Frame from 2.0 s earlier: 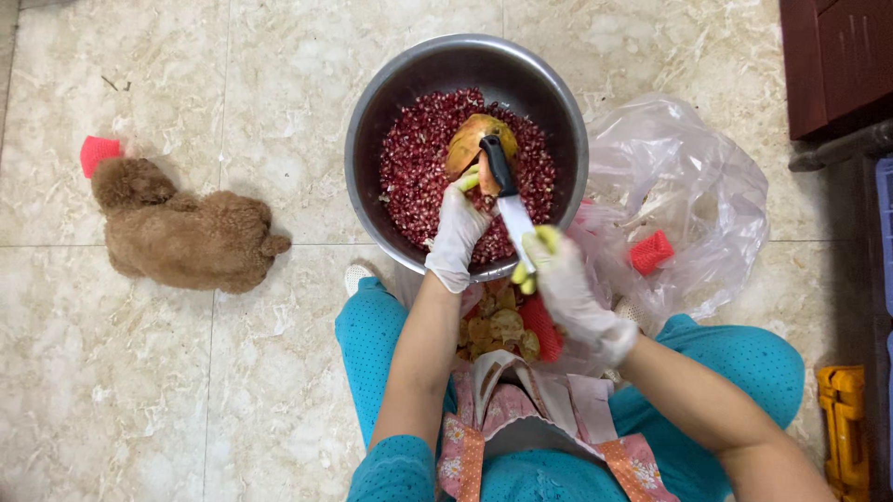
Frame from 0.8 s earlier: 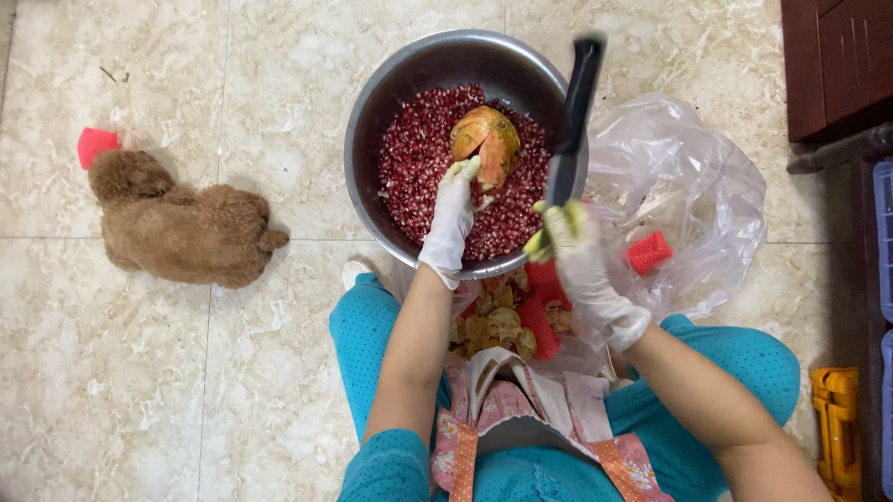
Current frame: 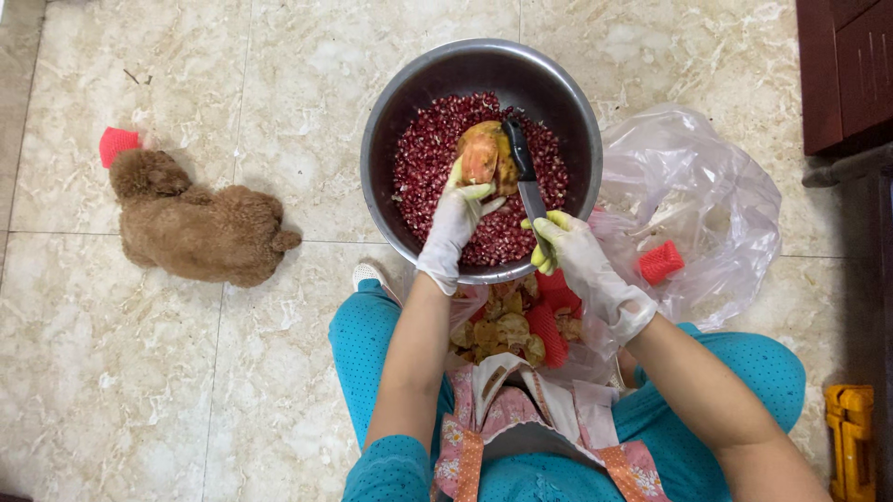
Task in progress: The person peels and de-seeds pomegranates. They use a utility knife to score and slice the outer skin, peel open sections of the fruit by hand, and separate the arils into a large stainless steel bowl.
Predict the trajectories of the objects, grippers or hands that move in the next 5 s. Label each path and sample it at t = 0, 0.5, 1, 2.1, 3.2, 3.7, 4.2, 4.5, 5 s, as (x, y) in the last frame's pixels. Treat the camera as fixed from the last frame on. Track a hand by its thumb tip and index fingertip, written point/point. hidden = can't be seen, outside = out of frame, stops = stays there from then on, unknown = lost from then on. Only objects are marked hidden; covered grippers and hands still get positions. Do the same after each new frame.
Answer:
black-handled knife: (527, 184) (589, 152) (503, 209) (520, 207) (573, 175) (626, 133) (656, 133) (674, 170) (660, 226)
split yellow-orange pomegranate: (487, 156) (482, 156) (474, 161) (488, 158) (504, 150) (498, 153) (490, 172) (494, 185) (504, 200)
left hand: (486, 187)/(473, 146) (470, 169)/(479, 161) (471, 164)/(483, 156) (493, 176)/(492, 161) (484, 151)/(485, 110) (478, 164)/(473, 118) (469, 179)/(478, 180) (479, 202)/(491, 198) (475, 210)/(481, 204)
right hand: (541, 219)/(528, 227) (542, 237)/(530, 229) (516, 246)/(505, 249) (537, 240)/(525, 247) (589, 200)/(577, 206) (585, 207)/(568, 210) (598, 198)/(603, 185) (585, 206)/(586, 197) (574, 202)/(584, 198)

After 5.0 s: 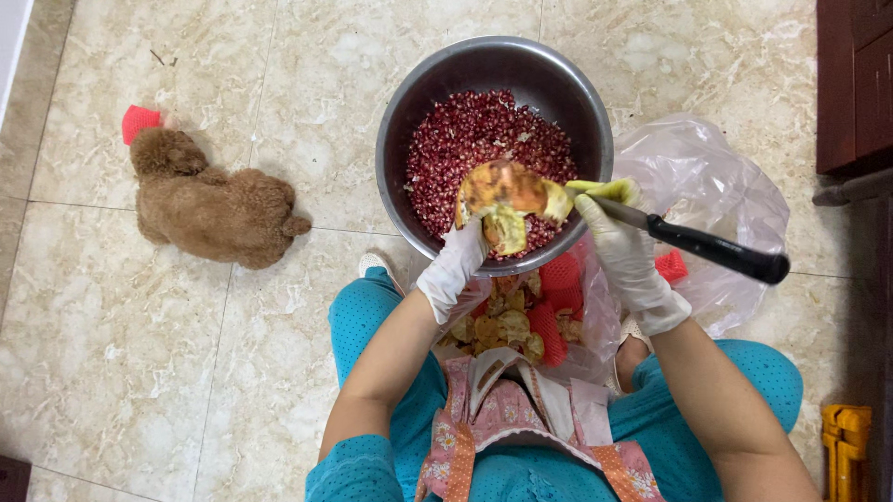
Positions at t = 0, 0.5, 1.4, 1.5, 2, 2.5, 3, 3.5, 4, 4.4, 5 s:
black-handled knife: (663, 230) (620, 243) (629, 213) (631, 210) (629, 215) (648, 205) (663, 201) (684, 196) (680, 188) (642, 189) (630, 233)
split yellow-orange pomegranate: (511, 199) (485, 193) (492, 199) (489, 197) (490, 198) (495, 192) (494, 189) (554, 233) (545, 248) (520, 246) (518, 243)
left hand: (483, 209)/(490, 203) (464, 203)/(472, 199) (472, 211)/(485, 201) (472, 208)/(486, 200) (475, 201)/(491, 192) (481, 201)/(489, 191) (484, 187)/(495, 188) (541, 251)/(550, 246) (529, 221)/(547, 222) (536, 230)/(526, 191) (518, 232)/(516, 178)
right hand: (579, 202)/(589, 198) (555, 216)/(564, 211) (559, 200)/(564, 199) (560, 200)/(563, 200) (556, 202)/(563, 206) (573, 190)/(579, 190) (583, 189)/(587, 177) (595, 181)/(591, 177) (589, 195)/(587, 194) (571, 197)/(564, 197) (559, 204)/(563, 199)

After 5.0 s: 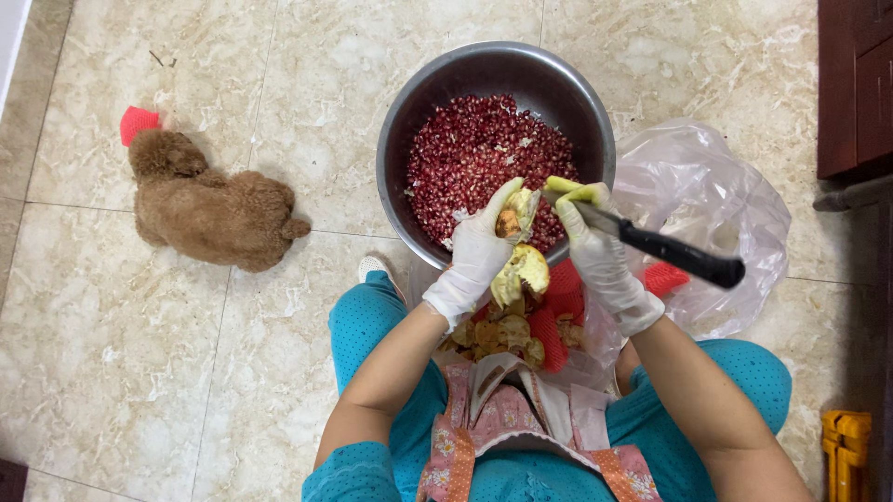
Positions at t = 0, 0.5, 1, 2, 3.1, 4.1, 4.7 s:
black-handled knife: (632, 234) (604, 232) (631, 207) (580, 247) (591, 227) (687, 268) (676, 289)
split yellow-orange pomegranate: (519, 244) (519, 246) (515, 256) (520, 253) (526, 254) (539, 323) (519, 325)
left hand: (519, 232)/(517, 178) (531, 227)/(516, 184) (531, 226)/(526, 192) (525, 215)/(526, 202) (532, 217)/(524, 207) (535, 332)/(549, 317) (505, 251)/(494, 214)
right hand: (560, 205)/(565, 200) (544, 214)/(543, 206) (556, 200)/(556, 198) (528, 216)/(532, 210) (529, 204)/(529, 198) (622, 244)/(609, 232) (671, 211)/(645, 210)

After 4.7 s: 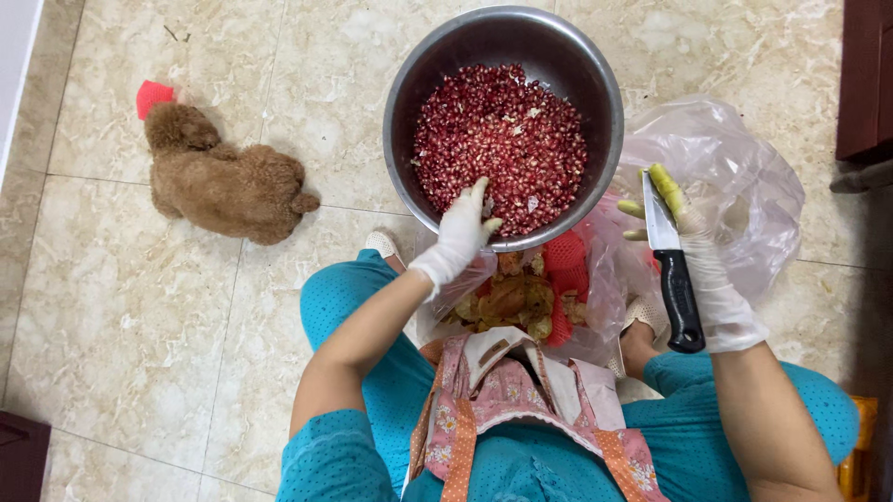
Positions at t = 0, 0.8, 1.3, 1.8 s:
black-handled knife: (668, 255) (602, 250) (583, 224) (572, 202)
small piece of white pomegranate pith: (456, 203) (469, 194) (530, 195) (535, 184)
left hand: (498, 218)/(488, 180) (473, 184)/(474, 188) (522, 190)/(529, 181) (527, 179)/(534, 176)
right hand: (665, 174)/(641, 175) (608, 233)/(621, 162) (543, 208)/(550, 195) (541, 179)/(542, 173)

